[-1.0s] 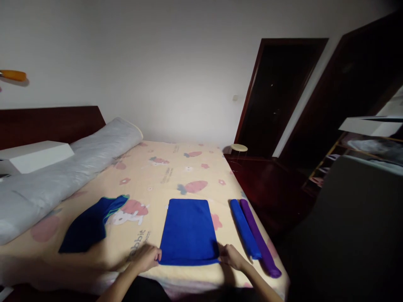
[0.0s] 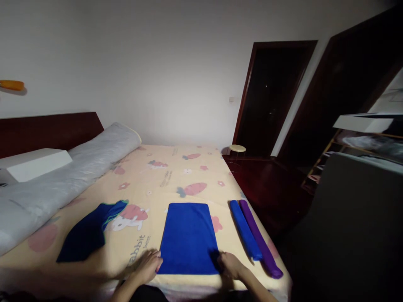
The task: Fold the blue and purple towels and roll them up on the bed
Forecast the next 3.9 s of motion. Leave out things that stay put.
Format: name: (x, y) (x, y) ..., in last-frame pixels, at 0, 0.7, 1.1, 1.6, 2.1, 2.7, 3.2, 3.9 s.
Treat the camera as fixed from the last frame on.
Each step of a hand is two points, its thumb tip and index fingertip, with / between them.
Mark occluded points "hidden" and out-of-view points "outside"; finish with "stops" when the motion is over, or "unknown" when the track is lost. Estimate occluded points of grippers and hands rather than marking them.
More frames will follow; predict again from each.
left hand: (151, 272)/(157, 273) (171, 260)/(174, 259) (185, 265)/(193, 245) (175, 269)/(181, 248) (168, 271)/(178, 249) (168, 273)/(177, 250) (176, 261)/(179, 246) (169, 254)/(176, 237)
right hand: (228, 273)/(222, 272) (212, 257)/(209, 256) (191, 266)/(185, 249) (208, 272)/(202, 251) (206, 257)/(204, 243) (193, 265)/(186, 248) (212, 259)/(206, 244) (212, 253)/(208, 240)

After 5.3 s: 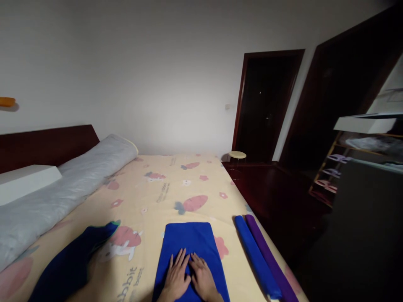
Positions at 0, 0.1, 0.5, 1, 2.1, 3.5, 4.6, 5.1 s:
left hand: (182, 278)/(191, 255) (177, 276)/(187, 254) (170, 263)/(176, 250) (168, 260)/(175, 243) (172, 236)/(171, 226) (184, 243)/(184, 230) outside/(182, 287) outside
right hand: (194, 279)/(186, 261) (199, 274)/(191, 258) (209, 262)/(205, 250) (207, 251)/(204, 241) (205, 235)/(206, 226) (195, 241)/(195, 231) outside/(201, 288) outside

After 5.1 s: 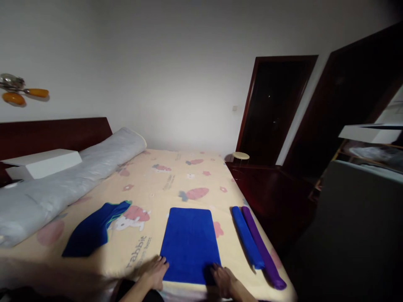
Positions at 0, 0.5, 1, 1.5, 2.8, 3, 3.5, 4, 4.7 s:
left hand: (160, 288)/(169, 266) (162, 280)/(169, 266) (183, 301)/(190, 276) (163, 276)/(160, 274) (168, 264)/(166, 257) (172, 279)/(177, 266) (162, 279)/(173, 264) (157, 265)/(159, 268) (161, 263)/(166, 257)
right hand: (215, 289)/(207, 272) (211, 289)/(203, 272) outside/(189, 284) (217, 287)/(211, 277) (221, 272)/(218, 268) (211, 287)/(206, 274) (218, 282)/(212, 274) (221, 268)/(219, 267) (221, 271)/(212, 263)

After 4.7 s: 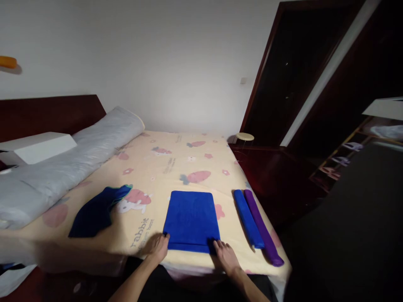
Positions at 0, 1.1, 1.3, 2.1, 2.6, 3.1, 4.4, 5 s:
left hand: (163, 244)/(168, 237) (176, 244)/(169, 236) (184, 250)/(186, 240) (173, 271)/(181, 246) (162, 274)/(169, 244) (175, 267)/(180, 242) (177, 246)/(176, 233) (176, 246)/(176, 233)
right hand: (222, 250)/(213, 242) (183, 273)/(181, 247) (185, 269)/(179, 249) (190, 271)/(185, 246) (209, 262)/(208, 244) (210, 261)/(210, 245) (189, 251)/(183, 241) (202, 239)/(203, 228)

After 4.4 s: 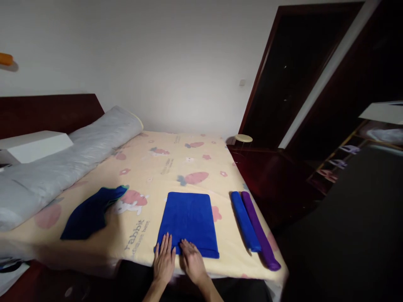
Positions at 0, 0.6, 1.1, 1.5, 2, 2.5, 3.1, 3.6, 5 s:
left hand: (173, 249)/(172, 236) (172, 249)/(173, 236) (179, 249)/(187, 235) (171, 240)/(173, 228) (159, 240)/(159, 233) (184, 260)/(192, 247) (157, 255)/(165, 245) (155, 251)/(161, 244) (162, 240)/(163, 241)
right hand: (184, 255)/(179, 244) (198, 242)/(200, 231) (181, 251)/(176, 237) (198, 240)/(199, 228) (211, 242)/(214, 231) (214, 243)/(211, 233) (218, 262)/(212, 253) (221, 257)/(216, 250) (213, 246)/(214, 247)

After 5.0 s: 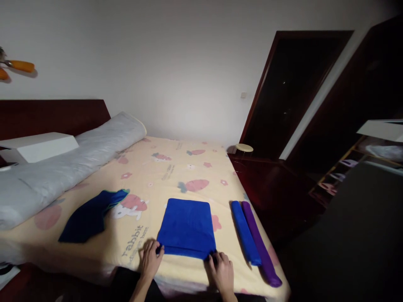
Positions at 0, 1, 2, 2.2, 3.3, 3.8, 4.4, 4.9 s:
left hand: (160, 248)/(161, 248) (178, 252)/(183, 251) (175, 245)/(179, 233) (172, 243)/(172, 231) (174, 240)/(181, 225) (172, 235)/(176, 224) (172, 235)/(175, 223) (179, 234)/(185, 224)
right hand: (212, 256)/(212, 257) (191, 256)/(188, 252) (192, 246)/(192, 235) (201, 243)/(204, 234) (192, 236)/(191, 226) (183, 240)/(180, 230) (202, 230)/(204, 224) (185, 237)/(184, 226)

